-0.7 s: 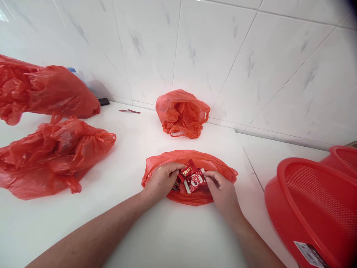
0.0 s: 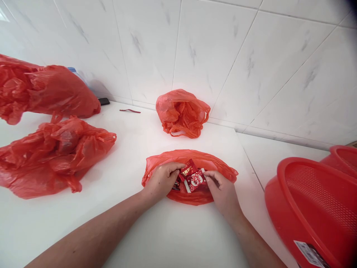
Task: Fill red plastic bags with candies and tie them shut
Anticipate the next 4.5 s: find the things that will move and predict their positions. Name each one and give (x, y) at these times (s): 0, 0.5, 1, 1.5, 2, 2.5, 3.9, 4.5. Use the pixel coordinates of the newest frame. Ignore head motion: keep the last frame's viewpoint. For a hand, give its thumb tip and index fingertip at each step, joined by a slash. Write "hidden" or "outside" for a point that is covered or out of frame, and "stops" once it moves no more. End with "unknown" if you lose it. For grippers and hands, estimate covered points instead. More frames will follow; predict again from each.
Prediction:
right hand: (208, 177)/(202, 174) (208, 177)/(202, 174) (208, 177)/(202, 174) (207, 178)/(202, 175) (207, 178)/(202, 175) (207, 178)/(202, 175) (207, 177)/(202, 174) (212, 174)/(210, 172)

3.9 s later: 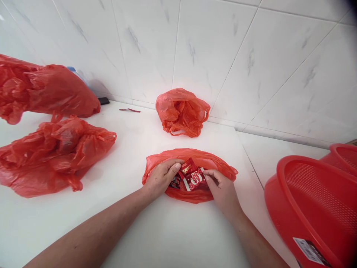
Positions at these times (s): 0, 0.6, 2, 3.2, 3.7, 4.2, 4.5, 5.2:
red plastic bag: (191, 176) (191, 176) (201, 175) (198, 167) (223, 174) (211, 199) (212, 197) (201, 198)
left hand: (180, 163)/(187, 162) (176, 169)/(183, 163) (164, 151)/(160, 135) (178, 98)/(176, 97) (183, 117)/(179, 121) (210, 155)/(224, 157) (209, 172)/(223, 163) (195, 159)/(189, 164)
right hand: (207, 176)/(202, 173) (212, 173)/(209, 171) (239, 167)/(237, 164) (252, 156)/(247, 153) (267, 129)/(260, 133) (206, 177)/(201, 142) (210, 155)/(205, 160) (203, 169)/(194, 156)

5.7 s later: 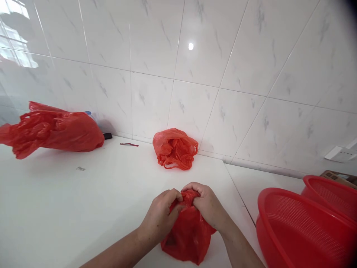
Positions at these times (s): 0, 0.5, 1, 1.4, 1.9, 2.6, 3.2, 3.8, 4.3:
red plastic bag: (188, 232) (192, 226) (201, 229) (186, 223) (84, 180) (74, 176) stops
red plastic bag: hidden hidden hidden hidden hidden hidden (191, 180) (204, 186) (192, 194)
left hand: (178, 204)/(180, 207) (179, 210)/(183, 220) (203, 256)/(201, 215) (172, 216)/(178, 211) (74, 183)/(76, 167) (142, 187)/(146, 171) (175, 166)/(173, 155) (170, 166)/(171, 159) (166, 192)/(173, 178)
right hand: (194, 202)/(182, 196) (200, 189)/(197, 184) (201, 186)/(200, 191) (200, 189)/(199, 192) (200, 189)/(198, 191) (179, 174)/(180, 164) (204, 204)/(201, 204) (229, 212)/(221, 202) unknown

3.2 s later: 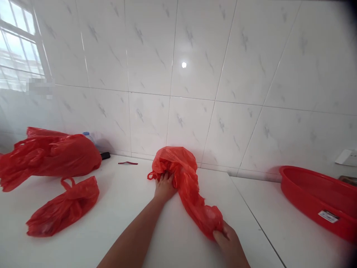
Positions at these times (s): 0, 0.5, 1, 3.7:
red plastic bag: (196, 203) (212, 209) (200, 220) (207, 246)
left hand: (178, 185)/(175, 172) (172, 187)/(173, 178) (170, 220)/(177, 201) (201, 254)/(201, 256)
right hand: (215, 234)/(212, 234) (246, 243)/(235, 228) unknown

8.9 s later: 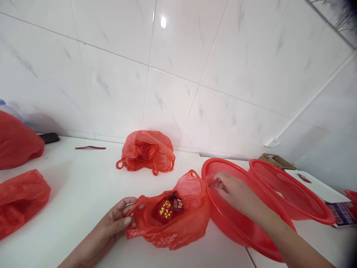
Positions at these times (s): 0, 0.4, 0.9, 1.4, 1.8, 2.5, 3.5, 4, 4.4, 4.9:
red plastic bag: (174, 216) (167, 222) (171, 228) (169, 229) (172, 223) (171, 235) (182, 242) (188, 244) (184, 239) (177, 234)
dark red candy packet: (216, 184) (169, 218) (170, 226) (170, 226) (170, 226) hidden hidden hidden hidden hidden
left hand: (134, 217)/(137, 201) (132, 218)/(137, 202) (134, 214)/(137, 197) (134, 213)/(134, 194) (153, 196)/(152, 184) (126, 213)/(119, 191) (164, 180)/(161, 176) (183, 210)/(196, 203) (176, 201)/(184, 211) (168, 202)/(167, 211)
right hand: (219, 186)/(220, 190) (177, 232)/(176, 217) (209, 250)/(204, 240) (187, 260)/(184, 228) (182, 259)/(177, 230) (206, 244)/(213, 222) (201, 198)/(194, 170) (188, 208)/(186, 206) (183, 198)/(178, 203) (185, 201)/(177, 184)

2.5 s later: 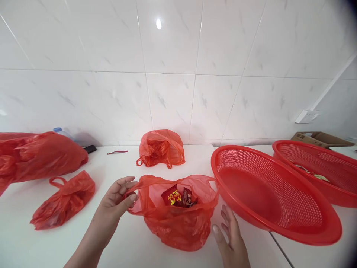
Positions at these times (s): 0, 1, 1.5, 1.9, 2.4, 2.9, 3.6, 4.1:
red plastic bag: (178, 212) (175, 210) (185, 215) (184, 212) (180, 210) (181, 209) (188, 200) (94, 202)
left hand: (139, 194)/(134, 179) (156, 164)/(154, 162) (182, 190)/(192, 183) (176, 183)/(182, 190) (172, 186)/(171, 192) (167, 193)/(166, 201) (183, 231)/(184, 201) (78, 215)/(92, 194)
right hand: (218, 224)/(226, 206) (192, 177)/(189, 156) (186, 188)/(183, 186) (183, 181)/(179, 185) (188, 184)/(180, 170) (189, 171)/(181, 167) (191, 175)/(189, 173) (186, 178)/(184, 177)

